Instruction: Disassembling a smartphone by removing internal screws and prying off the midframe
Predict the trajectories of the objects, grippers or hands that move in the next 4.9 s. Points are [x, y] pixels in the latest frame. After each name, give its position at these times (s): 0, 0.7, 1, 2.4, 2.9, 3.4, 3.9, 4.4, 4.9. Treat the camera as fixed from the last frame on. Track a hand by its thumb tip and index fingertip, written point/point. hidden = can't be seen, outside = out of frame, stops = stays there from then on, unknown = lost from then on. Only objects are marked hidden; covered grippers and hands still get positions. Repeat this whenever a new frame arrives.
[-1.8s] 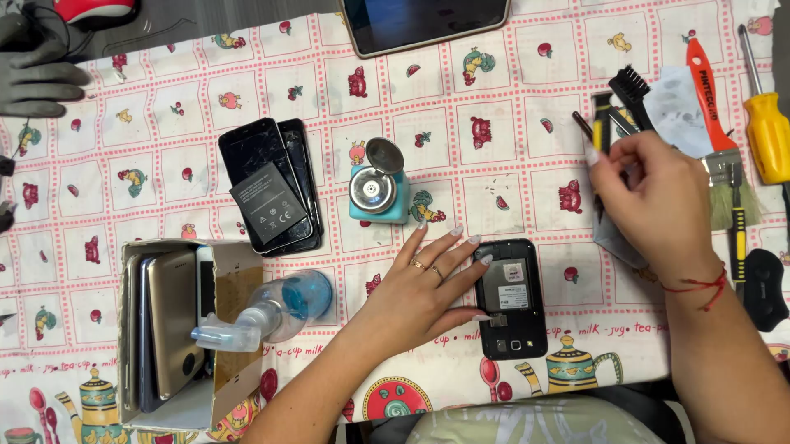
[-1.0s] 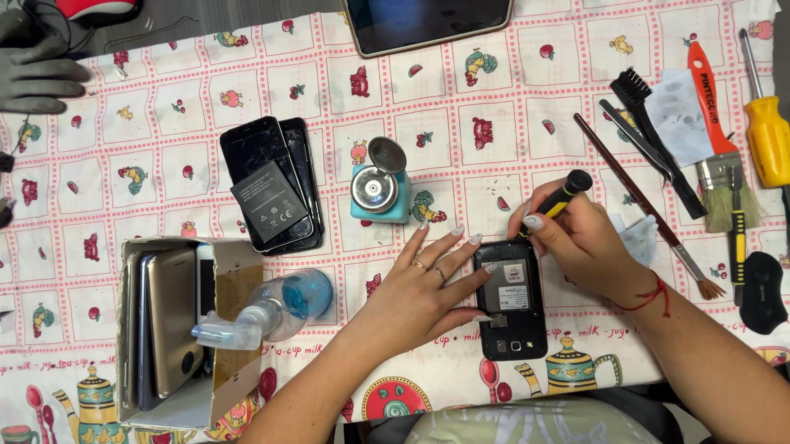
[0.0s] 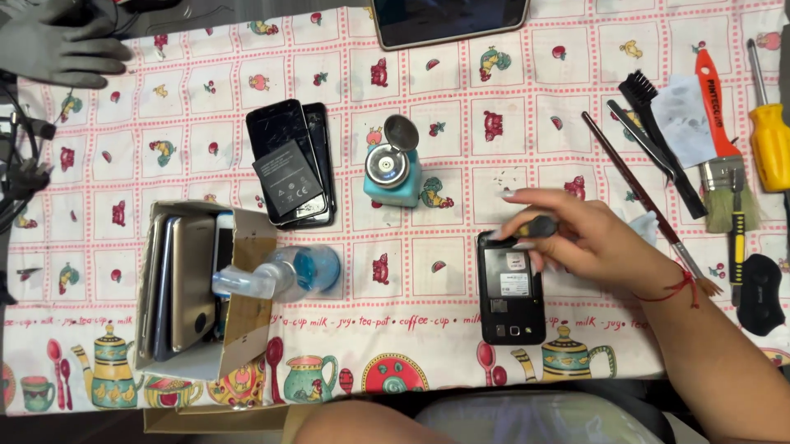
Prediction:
black and yellow precision screwdriver: [525, 231] [535, 226] [533, 224] [549, 208] [542, 218] [540, 219] [554, 206] [544, 212] [536, 215]
right hand: [533, 237]/[514, 204] [540, 233]/[509, 224] [545, 232]/[513, 225] [555, 223]/[536, 207] [558, 224]/[521, 218] [540, 230]/[530, 205] [551, 218]/[535, 206] [549, 227]/[531, 212] [548, 220]/[512, 212]

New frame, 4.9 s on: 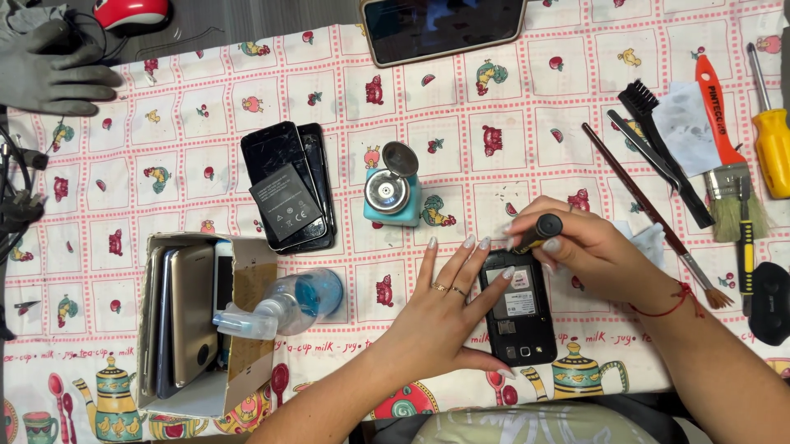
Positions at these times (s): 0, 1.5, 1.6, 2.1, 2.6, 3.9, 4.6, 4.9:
black and yellow precision screwdriver: [532, 237] [552, 216] [551, 215] [551, 206] [553, 192] [548, 236] [546, 215] [648, 130]
right hand: [545, 243]/[508, 233] [532, 229]/[515, 214] [531, 230]/[514, 214] [534, 209]/[519, 202] [539, 187]/[531, 196] [541, 250]/[533, 239] [556, 221]/[520, 201] [633, 145]/[641, 127]

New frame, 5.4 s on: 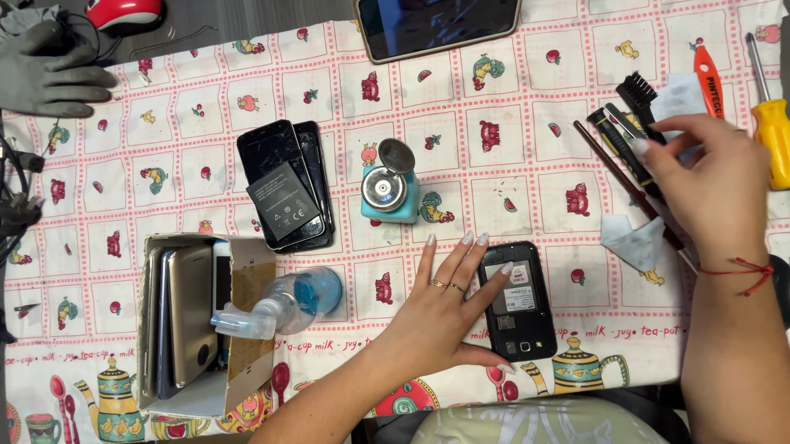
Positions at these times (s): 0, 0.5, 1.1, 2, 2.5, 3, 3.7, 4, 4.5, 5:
black smartphone with exposed back: [517, 301] [517, 301] [516, 301] [516, 302] [516, 302] [516, 303] [517, 304] [516, 304] [533, 308] [534, 309]
black and yellow precision screwdriver: [623, 152] [623, 152] [623, 152] [623, 152] [623, 152] [623, 152] [619, 156] [633, 142] [593, 185] [550, 225]
curved metal tweezers: [638, 141] [645, 147] [573, 171] [542, 204] [585, 175] [709, 101] [630, 143] stops
left hand: [507, 369]/[506, 273] [508, 368]/[507, 273] [506, 367]/[505, 273] [505, 367]/[505, 273] [506, 367]/[505, 273] [506, 369]/[505, 275] [503, 366]/[504, 273] [500, 363]/[512, 282] [504, 316]/[485, 291] [499, 318]/[502, 295]
right hand: [644, 147]/[654, 132] [658, 157]/[673, 150] [565, 202]/[549, 194] [525, 226]/[528, 221] [546, 185]/[559, 177] [648, 128]/[681, 105] [601, 168]/[634, 158] [625, 154]/[647, 150] [572, 200]/[588, 169] [531, 240]/[526, 232]

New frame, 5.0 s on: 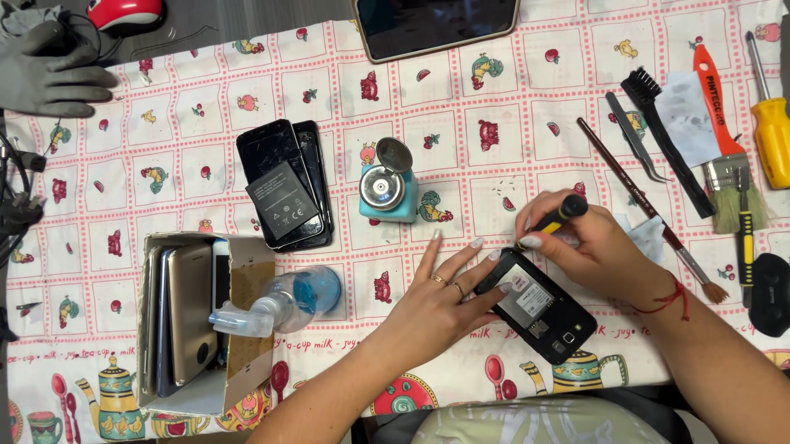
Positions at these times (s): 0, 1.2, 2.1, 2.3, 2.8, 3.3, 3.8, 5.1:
black and yellow precision screwdriver: [551, 222] [536, 251] [533, 253] [529, 249] [528, 244] [539, 245] [539, 239] hidden
left hand: [499, 316]/[503, 292] [486, 316]/[501, 294] stops
right hand: [532, 237]/[526, 229] [533, 267]/[515, 261] [526, 268]/[493, 248] [534, 266]/[520, 230] [540, 255]/[510, 242] [540, 258]/[519, 246] [548, 251]/[521, 234] [552, 244]/[544, 235]

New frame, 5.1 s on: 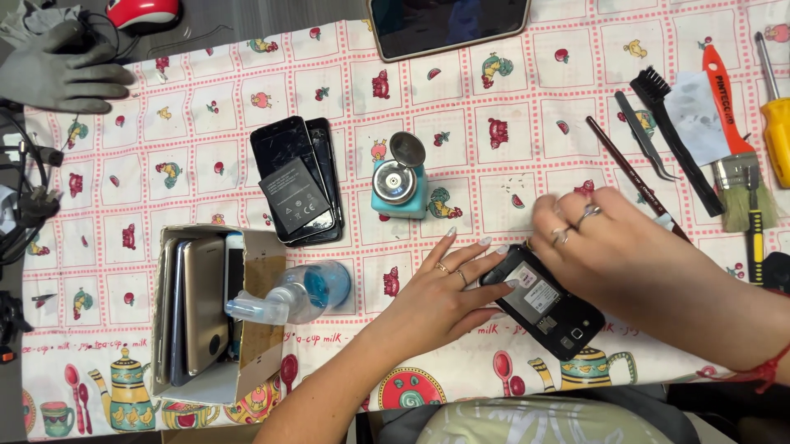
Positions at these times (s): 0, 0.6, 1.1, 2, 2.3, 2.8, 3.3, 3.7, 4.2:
right hand: [560, 239]/[553, 231] [544, 270]/[538, 259] [546, 255]/[534, 246] [558, 247]/[531, 248] [552, 245]/[528, 230] [555, 258]/[533, 250] [543, 259]/[533, 250] [547, 253]/[532, 240] [548, 250]/[521, 228]

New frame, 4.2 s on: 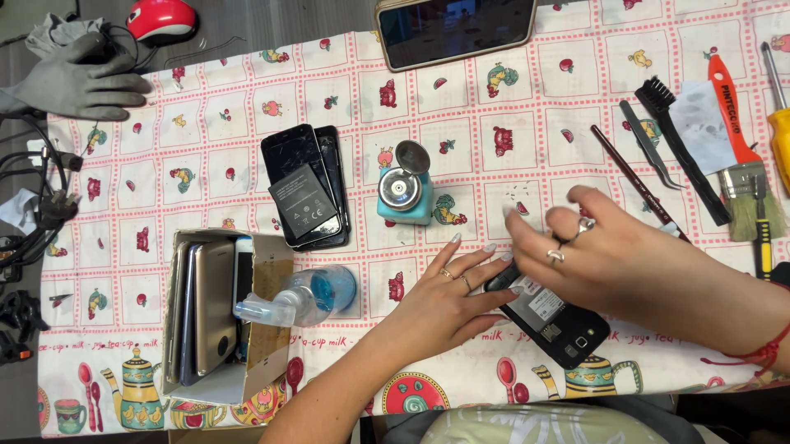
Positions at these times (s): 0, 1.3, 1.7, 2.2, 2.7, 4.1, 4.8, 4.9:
black and yellow precision screwdriver: hidden [523, 266] [535, 254] [540, 253] [549, 243] [555, 210] [568, 203] [578, 193]
right hand: [552, 256]/[526, 234] [523, 279]/[518, 264] [546, 264]/[530, 252] [557, 258]/[521, 262] [541, 273]/[530, 251] [545, 216]/[528, 221] [564, 204]/[545, 208] [571, 196]/[553, 200]

